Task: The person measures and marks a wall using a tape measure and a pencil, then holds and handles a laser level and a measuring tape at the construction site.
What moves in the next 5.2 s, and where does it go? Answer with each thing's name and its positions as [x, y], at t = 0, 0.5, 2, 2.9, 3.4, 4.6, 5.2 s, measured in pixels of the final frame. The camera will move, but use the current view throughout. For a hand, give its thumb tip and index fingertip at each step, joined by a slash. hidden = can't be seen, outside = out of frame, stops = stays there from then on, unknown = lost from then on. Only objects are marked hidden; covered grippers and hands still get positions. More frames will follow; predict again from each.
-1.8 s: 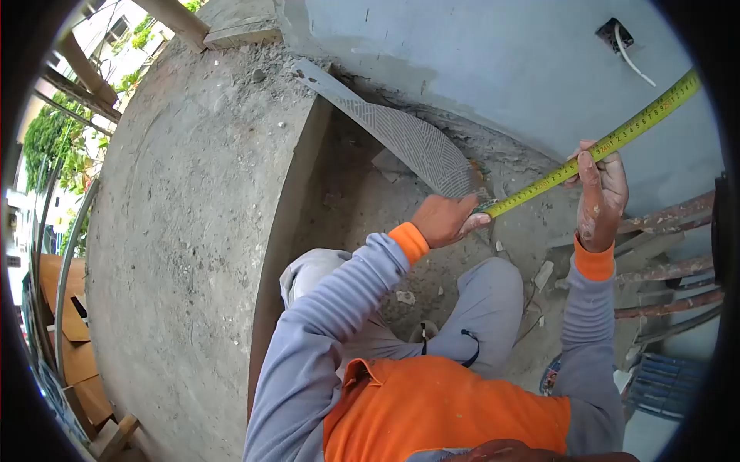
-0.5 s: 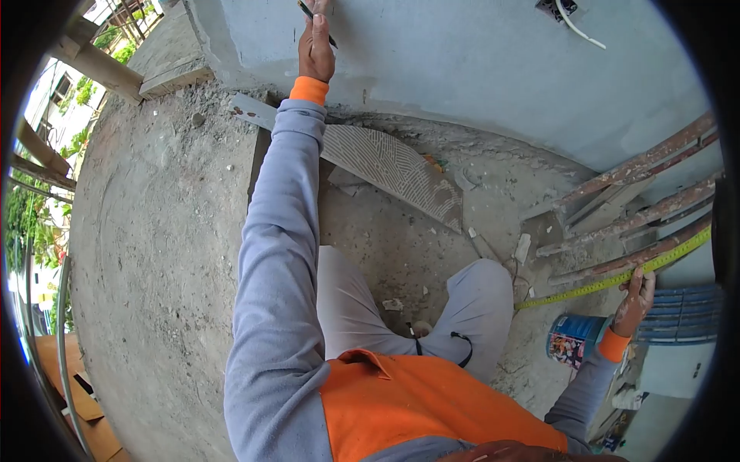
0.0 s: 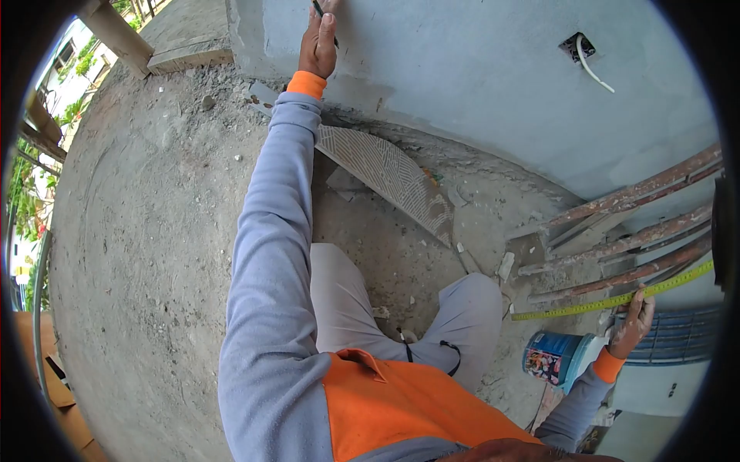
yellow measuring tape strip: [624, 299] [646, 198] [301, 2] outside outside outside outside
dark pencil: [325, 21] [288, 20] [273, 37] [272, 34] hidden hidden hidden
left hand: [329, 19]/outside [292, 12]/outside [260, 19]/outside [261, 18]/outside unknown
right hand: [641, 293]/[639, 284] [697, 181]/[690, 163] unknown

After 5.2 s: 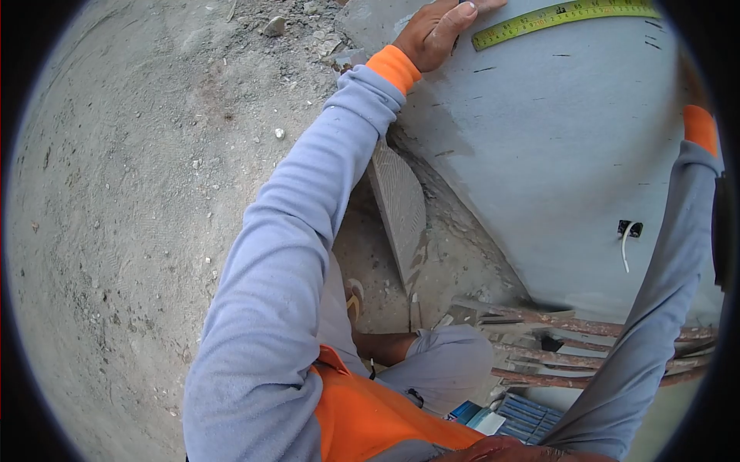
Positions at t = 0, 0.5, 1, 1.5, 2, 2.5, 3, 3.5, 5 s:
dark pencil: hidden hidden [462, 15] [464, 12] [467, 10] [470, 7] outside hidden hidden

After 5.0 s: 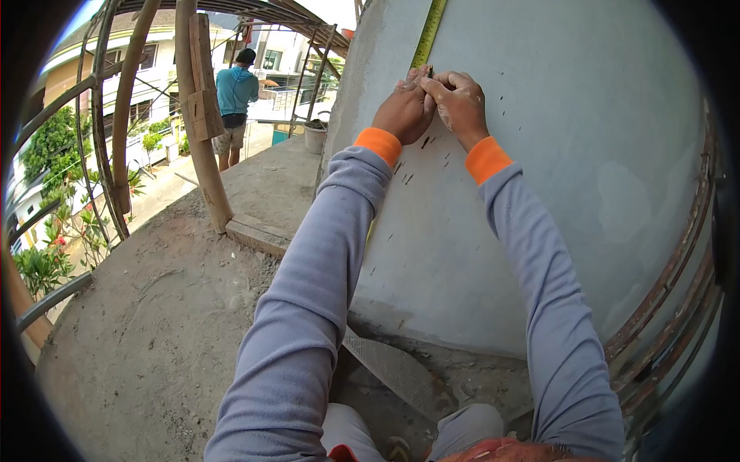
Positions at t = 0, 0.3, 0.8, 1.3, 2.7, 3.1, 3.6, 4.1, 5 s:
yellow measuring tape strip: [419, 61] [418, 62] [420, 60] hidden [418, 63] [419, 62] [403, 82] [321, 88] [298, 139]
dark pencil: [430, 75] [479, 46] [474, 23] [470, 26] [468, 27] [479, 36] [468, 45] [464, 26] [469, 39]
left hand: [435, 94]/[429, 75] [455, 111]/[428, 71] [454, 115]/[429, 71] unknown
right hand: [427, 79]/[434, 82] [482, 34]/[480, 39] [456, 14]/[457, 15] [456, 21]/[455, 20] [452, 20]/[451, 22] [462, 21]/[465, 23] [455, 32]/[450, 42] [455, 21]/[456, 18] [460, 37]/[458, 31]

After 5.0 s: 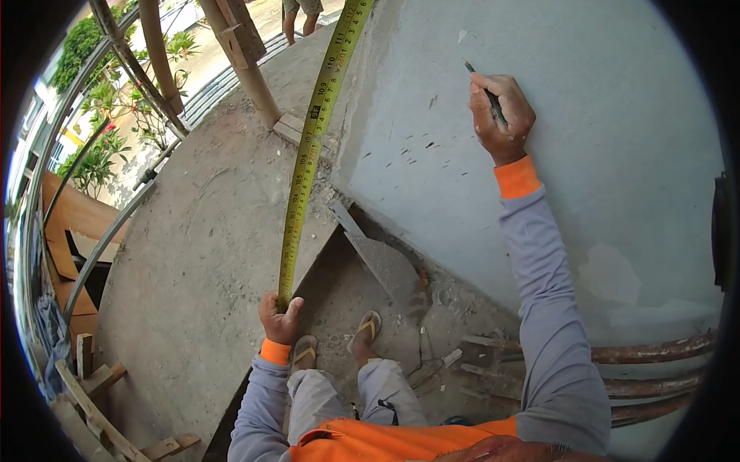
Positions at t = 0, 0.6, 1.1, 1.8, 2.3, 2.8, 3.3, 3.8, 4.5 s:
yellow measuring tape strip: [313, 129] [576, 100] [682, 300] [506, 451] outside outside outside outside outside
dark pencil: [488, 96] hidden hidden outside outside hidden hidden hidden hidden
left hand: [297, 298]/[285, 301] [460, 316]/[447, 311] [504, 393]/[490, 373] [428, 432]/[421, 412] outside/[438, 450] [450, 454]/[463, 449] outside outside outside
right hand: [480, 86]/[478, 81] [506, 282]/[505, 278] [564, 308]/[564, 303] outside outside outside outside outside outside

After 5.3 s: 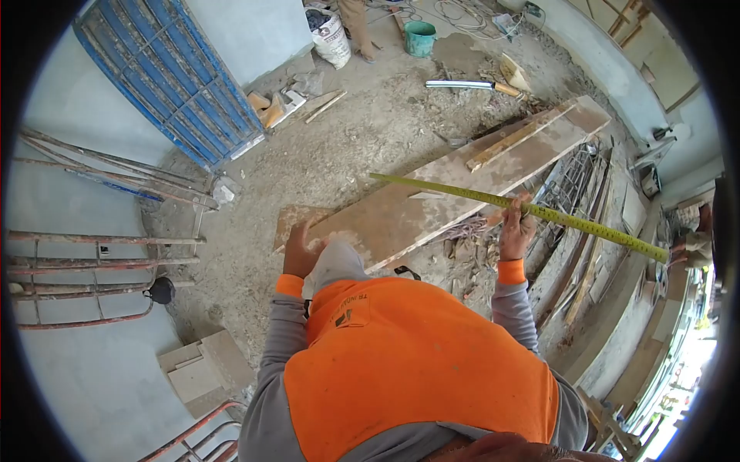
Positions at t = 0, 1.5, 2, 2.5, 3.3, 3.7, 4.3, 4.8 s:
yellow measuring tape strip: [523, 207] outside outside outside outside outside outside outside
left hand: [326, 240]/[309, 218] [345, 22]/[341, 28] [348, 2]/[345, 6] outside outside outside outside outside
right hand: [517, 203]/[508, 207] [447, 71]/[453, 77] [440, 7]/[443, 13] [435, 9]/[437, 15] outside outside outside outside

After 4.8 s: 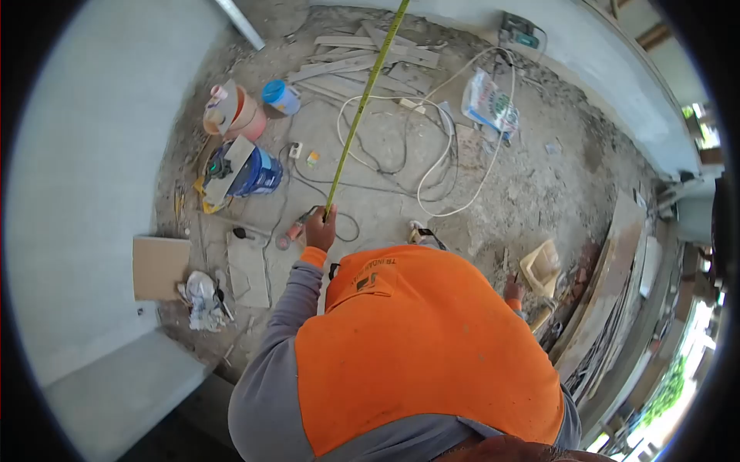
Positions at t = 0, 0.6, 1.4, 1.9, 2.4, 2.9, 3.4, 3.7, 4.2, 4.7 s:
yellow measuring tape strip: [363, 104] [296, 58] [210, 184] [262, 276] [258, 262] [247, 265] [245, 265] [234, 262] [168, 204] [131, 184]
dark pencil: [421, 305] [326, 155] [269, 244] [322, 245] [314, 222] [297, 227] [294, 227] [283, 223] [192, 196] [150, 177]
black and green laser level: [219, 167] [219, 167] [219, 167] [219, 167] [212, 171] [213, 170] [211, 170] [210, 168] [185, 152] [165, 143]
left hand: [334, 206]/[330, 214] [307, 185]/[308, 180] [266, 236]/[267, 240] [318, 239]/[321, 245] [309, 218]/[314, 221] [295, 221]/[299, 227] [295, 217]/[300, 221] [285, 215]/[288, 217] [188, 191]/[199, 189] [146, 160]/[162, 163]
right hand: [509, 270]/[509, 282] [318, 158]/[320, 157] [241, 166]/[234, 157] [215, 165]/[204, 149] [213, 175]/[200, 164] [214, 173]/[200, 163] [212, 170]/[198, 163] [210, 169]/[195, 161] [184, 147]/[159, 150] [162, 134]/[130, 147]

